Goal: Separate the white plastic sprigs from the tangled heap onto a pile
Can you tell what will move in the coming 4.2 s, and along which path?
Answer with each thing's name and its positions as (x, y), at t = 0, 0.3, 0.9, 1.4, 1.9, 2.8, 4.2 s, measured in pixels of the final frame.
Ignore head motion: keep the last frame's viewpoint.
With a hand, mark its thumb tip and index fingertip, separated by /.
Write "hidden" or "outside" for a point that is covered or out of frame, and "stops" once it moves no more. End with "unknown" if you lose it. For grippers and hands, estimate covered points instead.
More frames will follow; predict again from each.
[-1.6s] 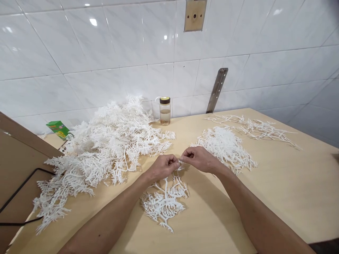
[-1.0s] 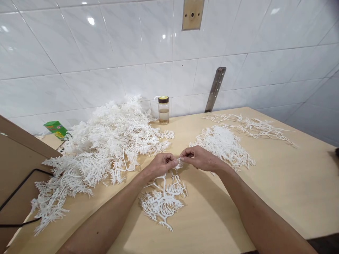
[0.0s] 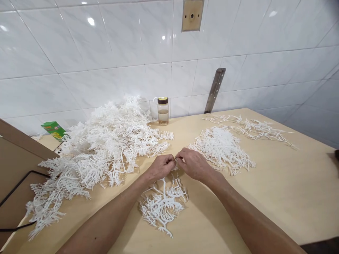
white plastic branch with sprigs: (164, 199) (165, 199) (165, 197) (165, 197) (165, 197) (166, 194) (167, 192)
left hand: (174, 164)/(172, 169) (179, 163)/(176, 168) (177, 158)/(174, 165) (177, 160)/(176, 164) (176, 161)/(173, 166) (176, 157)/(173, 163) (173, 155)/(171, 161)
right hand: (180, 157)/(179, 161) (198, 145)/(196, 148) (178, 155)/(177, 157) (179, 156)/(178, 158) (179, 156)/(179, 160) (178, 154)/(177, 155) (176, 157)/(174, 158)

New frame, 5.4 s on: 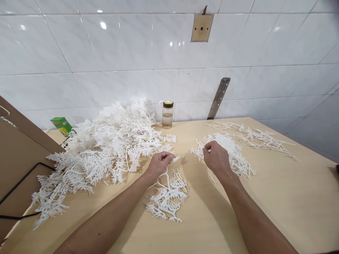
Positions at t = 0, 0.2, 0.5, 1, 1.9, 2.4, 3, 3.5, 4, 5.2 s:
white plastic branch with sprigs: (168, 191) (168, 190) (168, 190) (168, 192) (169, 193) (168, 187) (168, 189) (166, 183) (167, 186) (170, 187)
left hand: (174, 155)/(173, 161) (175, 154)/(174, 159) (175, 153)/(173, 161) (177, 158)/(172, 163) (176, 160)/(174, 163) (175, 153)/(170, 160) (176, 156)/(172, 162) (169, 150)/(166, 156) (168, 155)/(169, 154) (174, 158)/(170, 155)
right hand: (206, 149)/(204, 149) (193, 149)/(192, 148) (176, 158)/(176, 160) (180, 156)/(181, 160) (179, 167)/(179, 169) (197, 152)/(194, 150) (178, 160)/(175, 162) (176, 163)/(177, 167) (197, 153)/(194, 151) (175, 160)/(175, 160)

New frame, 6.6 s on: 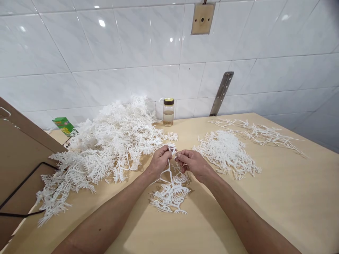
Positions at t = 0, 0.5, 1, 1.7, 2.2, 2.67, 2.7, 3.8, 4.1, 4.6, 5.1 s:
white plastic branch with sprigs: (172, 184) (171, 184) (173, 183) (179, 188) (177, 185) (176, 186) (176, 186) (176, 188) (169, 186) (174, 187) (175, 188)
left hand: (173, 155)/(170, 157) (179, 151)/(174, 156) (176, 150)/(171, 156) (175, 153)/(173, 158) (177, 151)/(174, 158) (175, 151)/(172, 158) (175, 151)/(172, 158) (173, 152)/(171, 159) (170, 149)/(168, 155) (178, 153)/(176, 156) (176, 154)/(175, 158)
right hand: (175, 154)/(176, 159) (176, 154)/(177, 159) (172, 156)/(175, 159) (175, 159)/(177, 159) (197, 150)/(198, 150) (177, 155)/(177, 156) (175, 156)/(176, 156) (177, 160)/(176, 162) (175, 159)/(175, 161) (179, 154)/(180, 156) (178, 159)/(179, 162)

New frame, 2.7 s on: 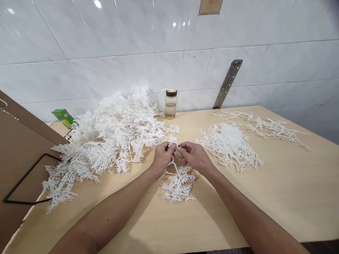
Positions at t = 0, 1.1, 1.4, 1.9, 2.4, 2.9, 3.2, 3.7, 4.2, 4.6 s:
right hand: (178, 148)/(178, 149) (179, 152)/(178, 154) (178, 151)/(177, 154) (181, 147)/(182, 149) (180, 152)/(182, 155) (199, 144)/(199, 144) (180, 146)/(182, 151) (177, 151)/(179, 154) (204, 137)/(203, 138) (182, 141)/(181, 150)

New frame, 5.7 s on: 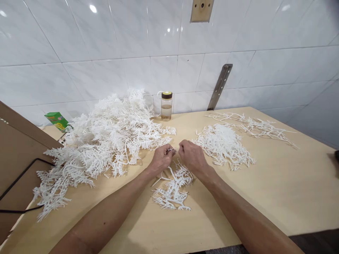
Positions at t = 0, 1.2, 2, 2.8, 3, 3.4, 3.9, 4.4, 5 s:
white plastic branch with sprigs: (173, 182) (174, 184) (175, 182) (173, 178) (172, 175) (171, 174) (179, 169) (184, 166) (182, 167)
left hand: (175, 152)/(173, 157) (175, 150)/(173, 156) (174, 149)/(176, 150) (171, 144)/(170, 150) (168, 139)/(167, 146) (168, 137)/(169, 143) (180, 153)/(172, 132) (182, 157)/(186, 146) (176, 158)/(181, 155)
right hand: (184, 146)/(182, 148) (193, 143)/(189, 144) (172, 150)/(176, 155) (202, 139)/(202, 138) (185, 154)/(183, 152) (181, 162)/(181, 163) (184, 148)/(188, 151) (185, 145)/(189, 149) (183, 148)/(185, 151)

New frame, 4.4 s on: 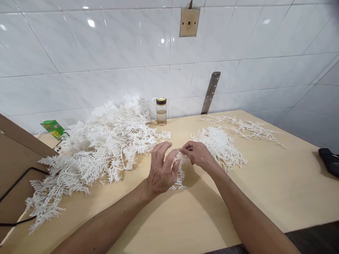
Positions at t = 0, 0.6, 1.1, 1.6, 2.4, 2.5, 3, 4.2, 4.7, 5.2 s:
white plastic branch with sprigs: (180, 169) (177, 171) (174, 170) (170, 172) (170, 176) stops
left hand: (177, 161)/(180, 150) (171, 162)/(176, 159) (171, 158)/(174, 152) (173, 153)/(169, 160) (172, 156)/(170, 162) (173, 158)/(169, 164) (173, 156)/(169, 162) (170, 158)/(167, 162) (170, 156)/(170, 161) (172, 156)/(171, 163)
right hand: (180, 149)/(184, 153) (177, 152)/(180, 154) (177, 154)/(177, 153) (179, 155)/(178, 154) (178, 154)/(177, 157) (180, 152)/(179, 153) (182, 148)/(181, 151) (184, 151)/(182, 154) (174, 153)/(177, 156) (176, 157)/(174, 160)

